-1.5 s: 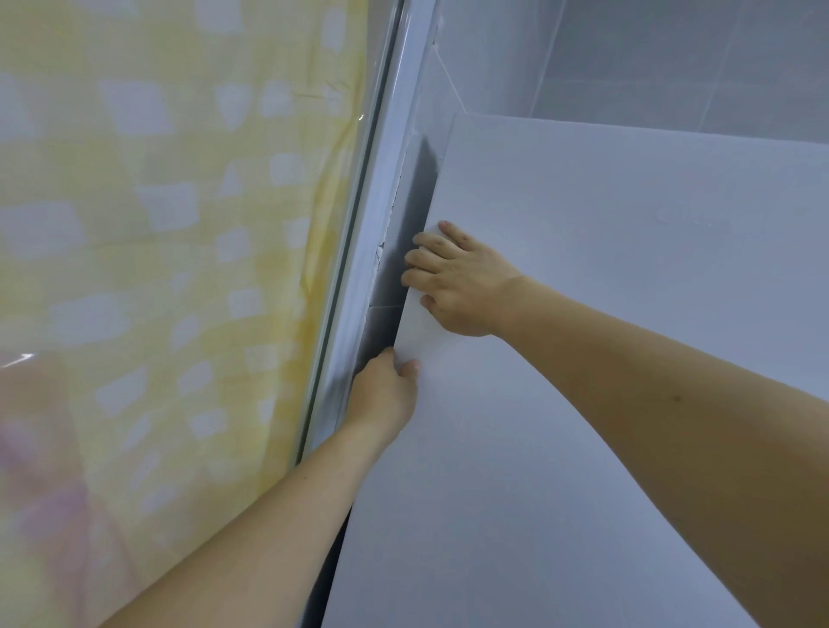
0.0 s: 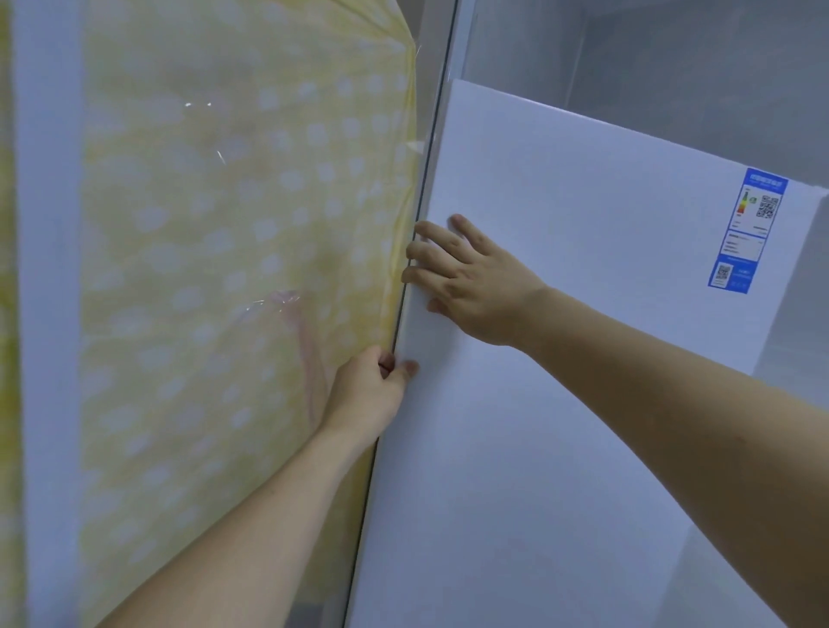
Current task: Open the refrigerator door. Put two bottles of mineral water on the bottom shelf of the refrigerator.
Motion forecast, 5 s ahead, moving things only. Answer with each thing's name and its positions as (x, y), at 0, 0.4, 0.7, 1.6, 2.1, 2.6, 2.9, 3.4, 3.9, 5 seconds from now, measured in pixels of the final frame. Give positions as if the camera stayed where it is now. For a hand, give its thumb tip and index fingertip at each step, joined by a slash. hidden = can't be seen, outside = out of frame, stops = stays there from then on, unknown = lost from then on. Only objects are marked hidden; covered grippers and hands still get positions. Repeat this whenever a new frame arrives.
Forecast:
white refrigerator door: (570, 414) (641, 479) outside hidden hidden hidden hidden hidden hidden hidden
left hand: (414, 357)/(400, 371) (448, 402)/(426, 421) (558, 497)/(532, 531) unknown
right hand: (434, 294)/(418, 267) (478, 316)/(455, 279) (606, 376)/(583, 320) unknown

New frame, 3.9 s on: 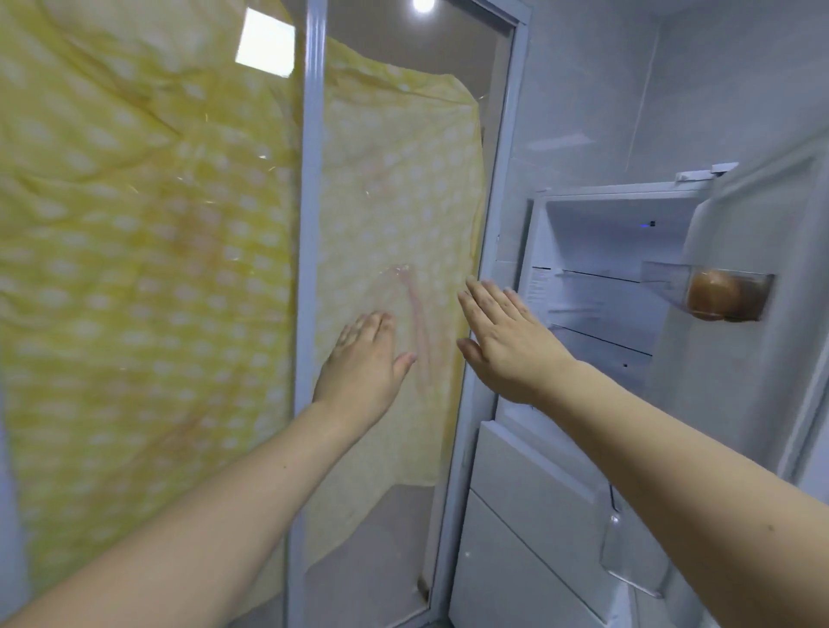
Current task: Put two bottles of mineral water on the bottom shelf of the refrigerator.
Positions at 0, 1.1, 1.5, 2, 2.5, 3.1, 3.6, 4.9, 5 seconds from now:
left hand: (412, 350)/(386, 311) outside unknown
right hand: (460, 331)/(464, 283) outside outside outside outside outside outside outside outside

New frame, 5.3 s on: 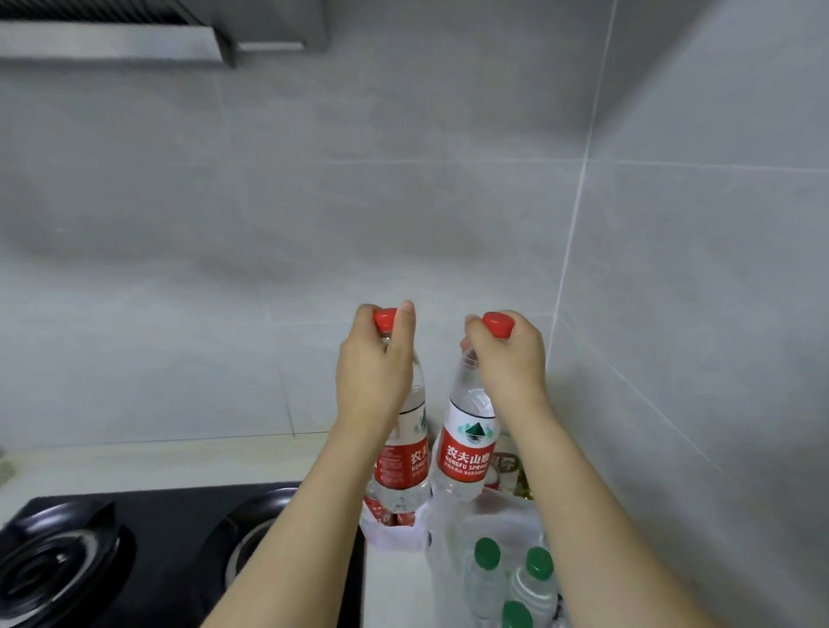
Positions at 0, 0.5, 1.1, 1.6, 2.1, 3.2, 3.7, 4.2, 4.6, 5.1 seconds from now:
red-capped water bottle: (404, 417) (306, 439) (128, 507) outside hidden hidden hidden hidden hidden hidden
red-capped water bottle: (471, 414) (402, 425) (258, 451) outside hidden hidden hidden hidden hidden hidden
left hand: (405, 300)/(401, 325) (297, 314)/(299, 347) (75, 351)/(89, 390) outside unknown
right hand: (470, 316)/(471, 329) (386, 326)/(386, 333) (213, 346)/(216, 354) outside unknown

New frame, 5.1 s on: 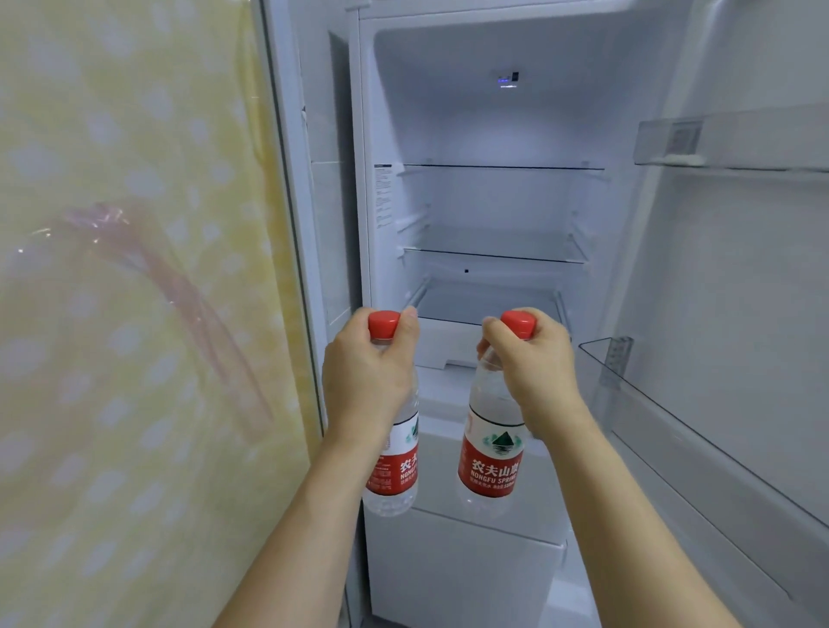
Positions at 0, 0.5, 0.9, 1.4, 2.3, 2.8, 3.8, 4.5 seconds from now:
red-capped water bottle: (396, 421) (399, 333) (410, 306) (432, 280) (435, 270) (429, 270) (426, 282) (429, 278)
red-capped water bottle: (496, 417) (471, 347) (471, 318) (478, 288) (468, 281) (457, 280) (451, 289) (452, 286)
left hand: (410, 305)/(400, 330) (406, 255)/(401, 276) (417, 243)/(412, 260) (432, 233)/(426, 242) (439, 253)/(431, 252) (434, 272)/(425, 262) (428, 299)/(416, 279) (432, 297)/(420, 277)
right hand: (491, 324)/(490, 332) (471, 276)/(470, 284) (480, 255)/(479, 262) (496, 237)/(494, 249) (479, 251)/(482, 254) (453, 280)/(456, 268) (445, 307)/(458, 278) (445, 307)/(457, 278)

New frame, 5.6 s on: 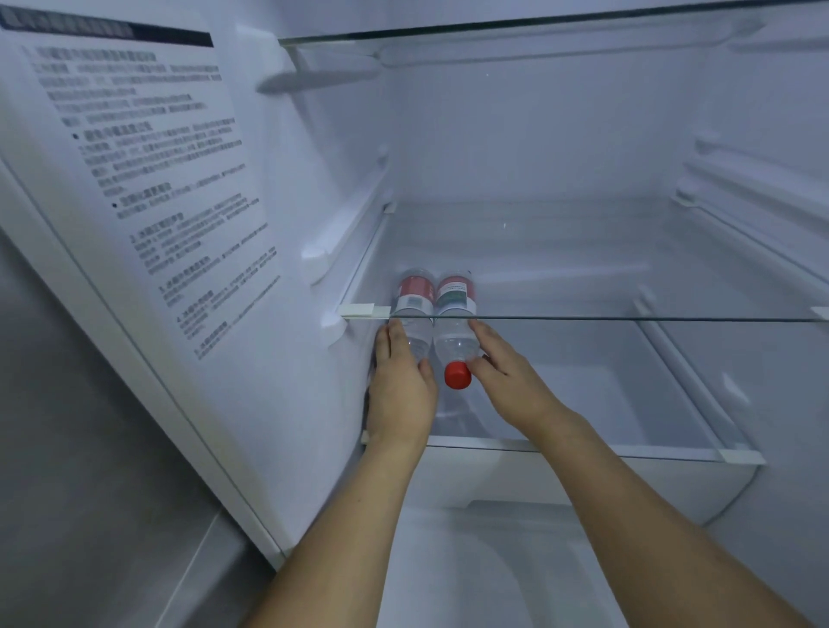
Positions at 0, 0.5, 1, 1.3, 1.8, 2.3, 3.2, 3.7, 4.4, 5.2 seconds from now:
left hand: (419, 354)/(391, 314) (418, 355)/(394, 318) (419, 360)/(395, 317) (424, 381)/(396, 346) (419, 447)/(387, 390) (392, 518)/(351, 434) unknown
right hand: (469, 356)/(463, 318) (467, 352)/(456, 314) (479, 360)/(477, 327) (511, 398)/(515, 360) (507, 456)/(518, 395) (473, 516)/(490, 421) outside unknown

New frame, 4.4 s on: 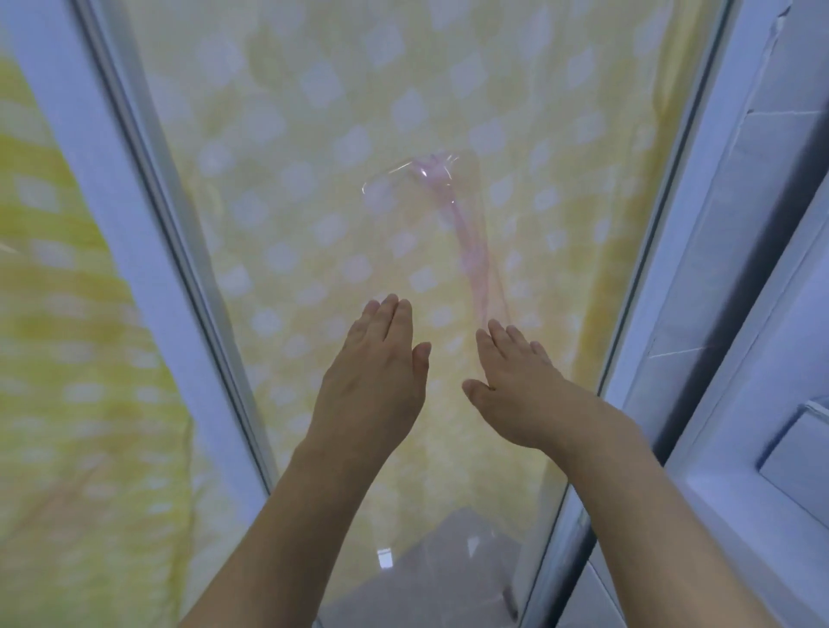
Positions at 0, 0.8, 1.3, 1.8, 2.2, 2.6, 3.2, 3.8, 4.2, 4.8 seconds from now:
left hand: (423, 335)/(400, 287) (103, 408)/(56, 359) outside unknown
right hand: (465, 372)/(481, 321) (196, 413)/(208, 349) outside unknown

